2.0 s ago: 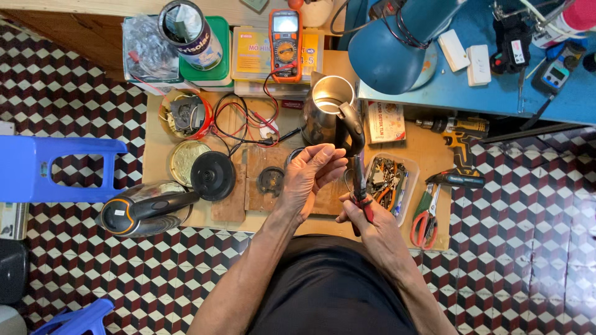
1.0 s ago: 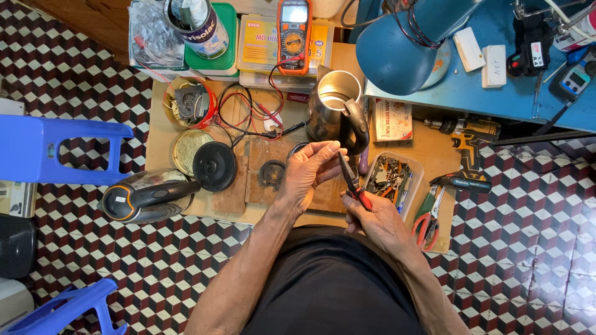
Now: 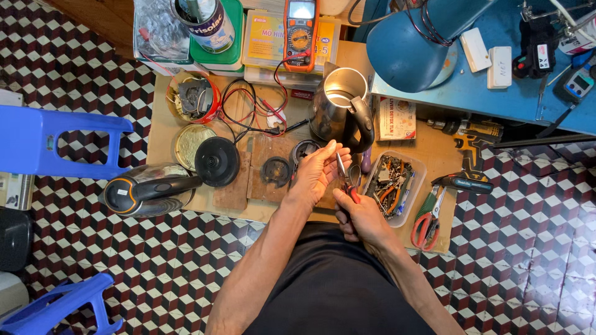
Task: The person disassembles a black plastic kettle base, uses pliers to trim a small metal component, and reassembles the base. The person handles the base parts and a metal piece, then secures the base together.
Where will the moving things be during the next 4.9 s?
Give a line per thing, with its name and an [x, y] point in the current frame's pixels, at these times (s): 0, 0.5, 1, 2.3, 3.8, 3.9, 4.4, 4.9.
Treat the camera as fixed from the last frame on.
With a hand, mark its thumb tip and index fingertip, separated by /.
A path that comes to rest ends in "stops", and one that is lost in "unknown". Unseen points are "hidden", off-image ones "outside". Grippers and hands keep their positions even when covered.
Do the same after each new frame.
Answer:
small metal piece: [336, 149] [333, 149] hidden [348, 142] [355, 141] stops
left hand: [332, 142]/[339, 145] [331, 142]/[337, 146] [327, 139]/[338, 142] [336, 142]/[343, 137] [341, 140]/[351, 140] stops
right hand: [336, 191]/[340, 209] [336, 193]/[338, 211] [342, 196]/[332, 206] [343, 189]/[330, 200] [351, 187]/[342, 201] stops

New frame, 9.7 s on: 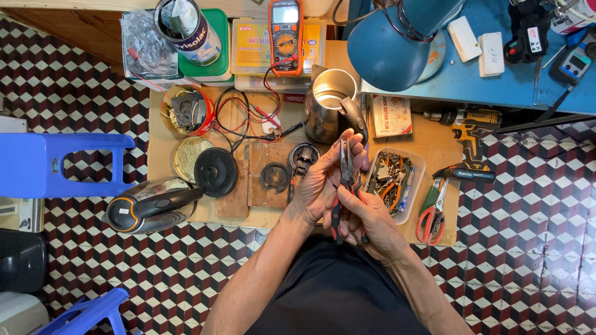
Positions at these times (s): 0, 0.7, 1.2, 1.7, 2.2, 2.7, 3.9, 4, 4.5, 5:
red and black needle-nose pliers: [347, 181] [348, 184] [351, 188] [350, 188] [350, 186] [351, 187] [354, 186] [355, 185] [357, 176] [360, 172]
small metal piece: [345, 140] [344, 143] [341, 148] [342, 148] [340, 147] [341, 147] [347, 145] [347, 145] [352, 137] [357, 134]
left hand: [333, 145]/[348, 133] [333, 148]/[351, 141] [327, 148]/[345, 145] [327, 148]/[345, 148] [327, 147]/[343, 148] [328, 145]/[344, 147] [335, 145]/[352, 144] [335, 145]/[352, 143] [342, 136]/[358, 136] [346, 133]/[362, 136]
right hand: [347, 188]/[336, 208] [346, 194]/[337, 213] [350, 198]/[339, 214] [352, 197]/[338, 213] [349, 197]/[341, 212] [348, 197]/[340, 212] [353, 197]/[338, 210] [354, 197]/[339, 210] [355, 188]/[342, 200] [355, 181]/[343, 196]

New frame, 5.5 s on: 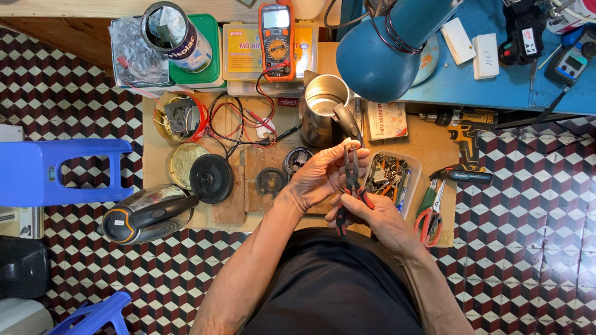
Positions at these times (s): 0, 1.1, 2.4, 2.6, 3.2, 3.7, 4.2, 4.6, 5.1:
red and black needle-nose pliers: [353, 186] [368, 201] [365, 190] [365, 191] [365, 192] [366, 194] [357, 198] [345, 199] [343, 201]
small metal piece: [351, 143] [346, 148] [343, 161] [343, 161] [341, 165] [340, 168] [343, 159] [327, 160] [325, 165]
left hand: [339, 143]/[356, 144] [333, 153]/[341, 146] [333, 164]/[333, 141] [334, 164]/[333, 141] [333, 167]/[332, 143] [334, 169]/[336, 143] [328, 164]/[340, 153] [316, 157]/[332, 155] [315, 160]/[333, 163]
right hand: [349, 196]/[336, 209] [360, 210]/[349, 217] [362, 206]/[360, 207] [361, 205]/[359, 197] [363, 207]/[362, 191] [364, 208]/[361, 197] [351, 208]/[342, 204] [338, 210]/[334, 212] [337, 213]/[340, 224]

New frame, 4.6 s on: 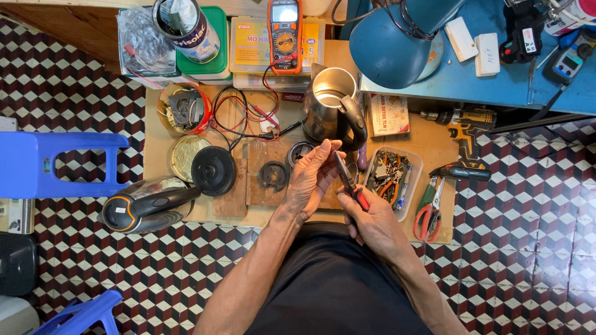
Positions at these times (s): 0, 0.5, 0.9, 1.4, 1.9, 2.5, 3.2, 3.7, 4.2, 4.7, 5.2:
red and black needle-nose pliers: [350, 187] [348, 189] [346, 196] [345, 202] [357, 203] [357, 201] [356, 198] [352, 199] [351, 199] [360, 198] [359, 201]
small metal piece: [333, 149] [331, 153] [327, 162] [325, 170] [340, 162] [343, 159] [344, 162] [338, 163] [336, 163] [347, 160] [347, 160]
left hand: [323, 145]/[338, 145] [322, 147]/[339, 152] [319, 152]/[332, 155] [317, 153]/[331, 155] [326, 153]/[347, 154] [329, 154]/[346, 153] [333, 158]/[346, 157] [330, 155]/[342, 158] [329, 154]/[340, 157] [325, 159]/[354, 161] [331, 163]/[350, 153]
right hand: [343, 198]/[338, 201] [341, 200]/[344, 212] [343, 210]/[346, 207] [340, 215]/[342, 212] [350, 209]/[348, 223] [355, 208]/[343, 219] [347, 205]/[349, 219] [344, 207]/[346, 216] [343, 210]/[344, 218] [348, 206]/[349, 221] [359, 205]/[343, 215]

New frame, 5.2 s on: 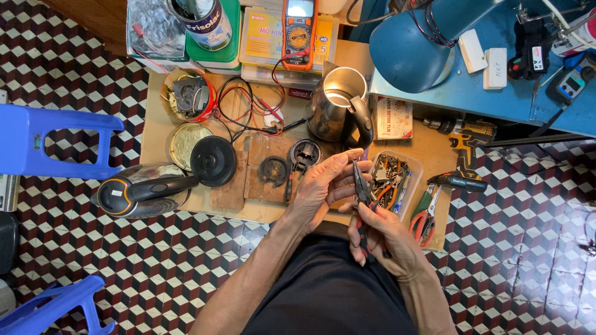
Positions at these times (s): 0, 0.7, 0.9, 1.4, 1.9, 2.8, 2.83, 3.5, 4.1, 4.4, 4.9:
red and black needle-nose pliers: [364, 199] [354, 202] [348, 195] [336, 188] [332, 184] stops
round black plastic base part: [273, 171] [273, 171] [273, 171] [273, 171] [273, 171] [282, 189] [281, 188] [293, 170] [295, 179] [295, 182] [297, 183]
small metal piece: [356, 158] [344, 159] [331, 164] [319, 185] [309, 203] [315, 203] [315, 203] [311, 189] [303, 190] stops
left hand: [341, 160]/[359, 152] [334, 163]/[342, 159] [327, 170]/[330, 163] [315, 192]/[318, 191] [304, 202]/[311, 207] [274, 189]/[268, 190] [272, 189]/[266, 189] [281, 177]/[277, 174] [282, 188]/[282, 177] [284, 191]/[285, 179] [287, 193]/[288, 179]
right hand: [365, 203]/[346, 213] [363, 200]/[346, 212] [345, 194]/[344, 205] [338, 192]/[345, 177] [307, 212]/[309, 202] [318, 203]/[319, 200] [318, 202]/[319, 199] [315, 189]/[317, 183] [307, 191]/[313, 185] [301, 189]/[305, 184] [303, 190]/[306, 187]

